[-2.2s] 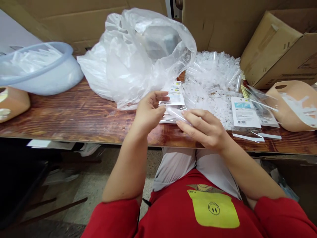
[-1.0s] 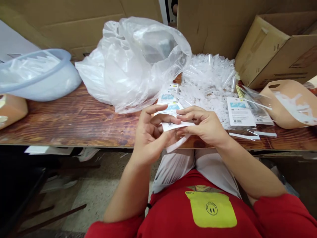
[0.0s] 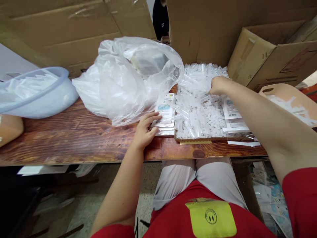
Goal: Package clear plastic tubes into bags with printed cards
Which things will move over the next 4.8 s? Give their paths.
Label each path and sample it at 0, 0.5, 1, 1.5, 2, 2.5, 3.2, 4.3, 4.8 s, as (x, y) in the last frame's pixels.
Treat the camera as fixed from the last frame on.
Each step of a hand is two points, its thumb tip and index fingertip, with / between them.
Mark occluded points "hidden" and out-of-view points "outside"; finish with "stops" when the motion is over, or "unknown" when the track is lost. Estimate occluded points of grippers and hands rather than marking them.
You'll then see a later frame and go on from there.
clear bag with printed card: (165, 113) (165, 113) (163, 117) (163, 115) (162, 115) (161, 118) (161, 127) (238, 107) (236, 107)
clear plastic tube: hidden (206, 88) (194, 100) (197, 100) (173, 115) (160, 125) (163, 135) hidden hidden
left hand: (157, 125)/(161, 117) (160, 127)/(161, 118) (158, 127)/(161, 119) (154, 124)/(159, 120) (149, 123)/(155, 119) (156, 129)/(149, 112) (155, 133)/(143, 111) (158, 120)/(161, 110) (157, 120)/(159, 112)
right hand: (210, 94)/(211, 90) (202, 93)/(201, 86) (195, 105)/(193, 96) (197, 103)/(191, 97) (172, 119)/(165, 115) (168, 131)/(157, 130) (162, 148)/(157, 124) (241, 114)/(242, 109) (216, 103)/(210, 102)

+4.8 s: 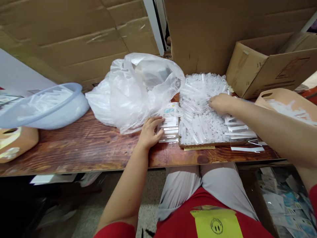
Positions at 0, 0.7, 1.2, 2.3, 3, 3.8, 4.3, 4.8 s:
clear bag with printed card: (168, 115) (156, 117) (164, 132) (173, 133) (181, 142) (179, 147) (179, 154) (173, 157)
clear plastic tube: hidden (185, 127) (173, 134) (186, 139) (193, 142) (187, 156) (181, 160) hidden
left hand: (162, 128)/(164, 120) (152, 124)/(154, 117) (168, 135)/(173, 128) (167, 139)/(168, 137) (180, 146)/(172, 139) (177, 151)/(163, 136) (176, 159)/(164, 141) (171, 170)/(168, 160)
right hand: (218, 110)/(212, 108) (185, 131)/(184, 128) (177, 138)/(169, 136) (191, 141)/(189, 136) (197, 139)/(201, 138) (191, 162)/(189, 133) (181, 169)/(182, 152) (179, 165)/(181, 159)

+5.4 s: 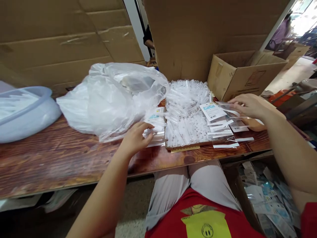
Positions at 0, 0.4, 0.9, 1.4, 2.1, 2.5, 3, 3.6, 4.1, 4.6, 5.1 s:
clear bag with printed card: (156, 124) (156, 124) (156, 124) (156, 124) (151, 130) (149, 131) (146, 145) (150, 150) (203, 132) (222, 114) (233, 104)
clear plastic tube: hidden hidden hidden hidden (186, 105) (175, 132) (157, 147) (157, 156) hidden hidden hidden
left hand: (153, 132)/(153, 130) (153, 134)/(155, 123) (151, 134)/(154, 126) (149, 134)/(154, 125) (146, 135)/(150, 128) (144, 140)/(146, 129) (152, 146)/(148, 135) (155, 157)/(146, 144) (155, 167)/(155, 143) (152, 133)/(155, 125) (150, 135)/(154, 126)
right hand: (230, 105)/(230, 105) (191, 108)/(189, 102) (186, 99)/(184, 97) (189, 105)/(187, 106) (189, 106)/(185, 104) (175, 137)/(169, 133) (162, 152)/(152, 147) (155, 166)/(152, 148) (205, 136)/(213, 135) unknown

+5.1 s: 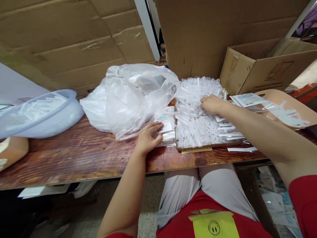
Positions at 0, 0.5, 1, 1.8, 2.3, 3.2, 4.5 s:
clear bag with printed card: (166, 125) (166, 125) (163, 126) (166, 131) (168, 136) (247, 91) (241, 102)
clear plastic tube: hidden (171, 109) (172, 112) (172, 135) (167, 151) hidden hidden
left hand: (160, 135)/(164, 126) (159, 136)/(164, 127) (157, 133)/(163, 128) (166, 140)/(157, 128) (160, 145)/(144, 133) (169, 128)/(167, 123) (158, 134)/(163, 125)
right hand: (207, 110)/(204, 111) (174, 112)/(175, 111) (175, 113)/(168, 110) (178, 141)/(168, 130) (172, 163)/(170, 123) (239, 98)/(242, 89) (201, 101)/(197, 97)

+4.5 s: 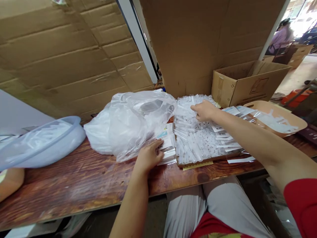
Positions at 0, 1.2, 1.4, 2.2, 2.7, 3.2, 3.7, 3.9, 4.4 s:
clear bag with printed card: (165, 139) (163, 138) (164, 139) (164, 142) (170, 137) (211, 114) (228, 112) stops
clear plastic tube: hidden (158, 149) (162, 148) (168, 145) hidden hidden hidden hidden hidden
left hand: (159, 151)/(163, 141) (159, 142)/(157, 135) (159, 142)/(159, 135) (163, 141)/(154, 136) (168, 146)/(165, 142) (165, 146)/(165, 144) (165, 150)/(167, 139) (165, 148)/(166, 139) (160, 152)/(165, 144)
right hand: (197, 116)/(194, 112) (173, 155)/(161, 156) (172, 154)/(164, 154) (173, 150)/(166, 133) (172, 143)/(171, 138) (214, 114)/(215, 116) (228, 114)/(229, 112) (215, 111)/(220, 109) (199, 123)/(193, 120)

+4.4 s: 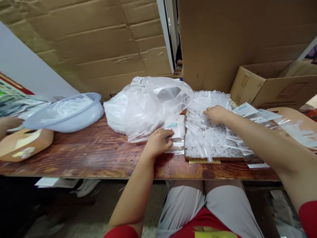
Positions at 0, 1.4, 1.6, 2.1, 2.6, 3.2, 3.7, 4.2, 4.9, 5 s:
clear bag with printed card: (173, 130) (177, 129) (177, 130) (176, 130) (178, 135) (177, 145) (190, 148) (200, 156) (272, 106) (273, 103)
clear plastic tube: hidden hidden (200, 110) (179, 134) (182, 137) (200, 152) (197, 158) (207, 173) hidden hidden
left hand: (169, 141)/(175, 135) (170, 137)/(178, 136) (169, 138)/(176, 133) (170, 136)/(168, 125) (170, 138)/(164, 127) (183, 157)/(180, 147) (186, 159)/(182, 151) (186, 165)/(177, 153) (180, 145)/(181, 137) (172, 135)/(174, 133)
right hand: (212, 120)/(206, 117) (199, 122)/(195, 118) (203, 114)/(199, 112) (184, 137)/(179, 135) (190, 139)/(184, 130) (208, 155)/(201, 146) (201, 172)/(198, 152) (211, 191)/(199, 152) (272, 113)/(279, 105) (276, 103)/(280, 97)

